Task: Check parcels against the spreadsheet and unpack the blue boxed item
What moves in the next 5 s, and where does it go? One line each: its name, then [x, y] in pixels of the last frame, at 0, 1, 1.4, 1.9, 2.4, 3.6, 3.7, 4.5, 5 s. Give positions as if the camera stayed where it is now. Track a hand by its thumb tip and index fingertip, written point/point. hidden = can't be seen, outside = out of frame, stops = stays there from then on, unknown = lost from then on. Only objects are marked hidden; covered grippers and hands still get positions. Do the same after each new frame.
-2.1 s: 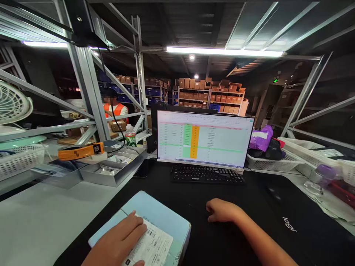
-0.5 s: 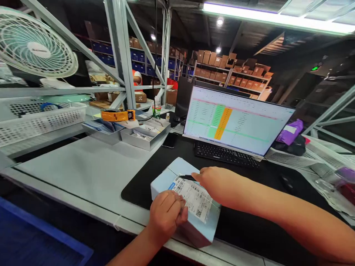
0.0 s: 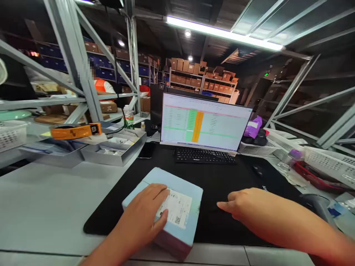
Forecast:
light blue cardboard box: [165, 209] [165, 199] [167, 202] [168, 200] [167, 200] [165, 203] [165, 203] [169, 209] [171, 210]
black utility knife: [172, 185] [183, 178] [183, 178] [183, 179] [184, 178] [183, 180] [183, 179] [182, 178] [187, 177]
left hand: [165, 208]/[171, 194] [176, 194]/[166, 205] [173, 196]/[165, 206] [170, 197]/[165, 207] [178, 195]/[167, 202] [179, 201]/[169, 215] [177, 201]/[168, 216] [177, 199]/[171, 214] [181, 200]/[176, 204]
right hand: [240, 213]/[223, 215] [180, 190]/[178, 177] [181, 189]/[178, 176] [182, 188]/[178, 176] [183, 186]/[179, 176] [181, 187]/[178, 178] [181, 187]/[177, 178] [180, 187]/[177, 177] [184, 184]/[181, 175]

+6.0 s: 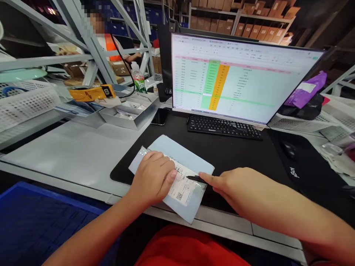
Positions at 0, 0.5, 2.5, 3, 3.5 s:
light blue cardboard box: [175, 176] [170, 177] [168, 166] [169, 174] [144, 176]
black utility knife: [197, 179] hidden [201, 149] [202, 157] [213, 151]

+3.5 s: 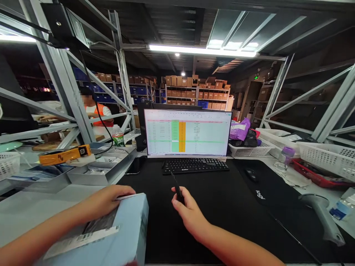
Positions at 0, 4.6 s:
light blue cardboard box: [105, 236] [114, 242]
black utility knife: [177, 188] [196, 185]
right hand: [172, 201]/[170, 191] [170, 242]/[161, 240]

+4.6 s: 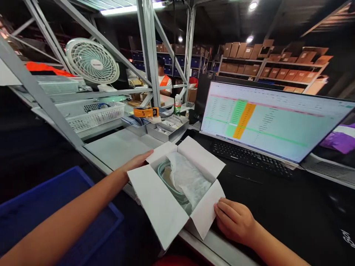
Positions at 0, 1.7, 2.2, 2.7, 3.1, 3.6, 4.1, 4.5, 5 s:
light blue cardboard box: [179, 188] [169, 172] [149, 155] [130, 138] stops
clear zip pouch with light blue trim: [175, 181] [182, 168] [228, 146] [237, 170] [234, 181] [216, 170] [216, 170] [219, 172] [226, 181]
right hand: [220, 215]/[213, 209] [186, 168]/[188, 162] [255, 150]/[244, 145] [249, 179]/[244, 171] [235, 187]/[228, 183] [218, 193]/[219, 195] [225, 192]/[223, 198] [224, 200]/[223, 197] [220, 207]/[217, 202]

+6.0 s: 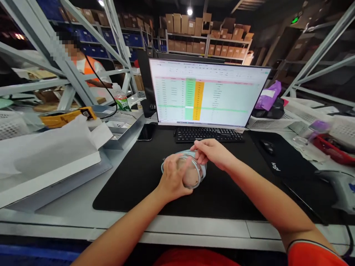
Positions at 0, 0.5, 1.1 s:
left hand: [188, 183]/[188, 158] [189, 184]/[168, 154] [191, 185]/[168, 153]
right hand: [191, 144]/[194, 155] [188, 170]/[186, 162] [194, 171]/[191, 152]

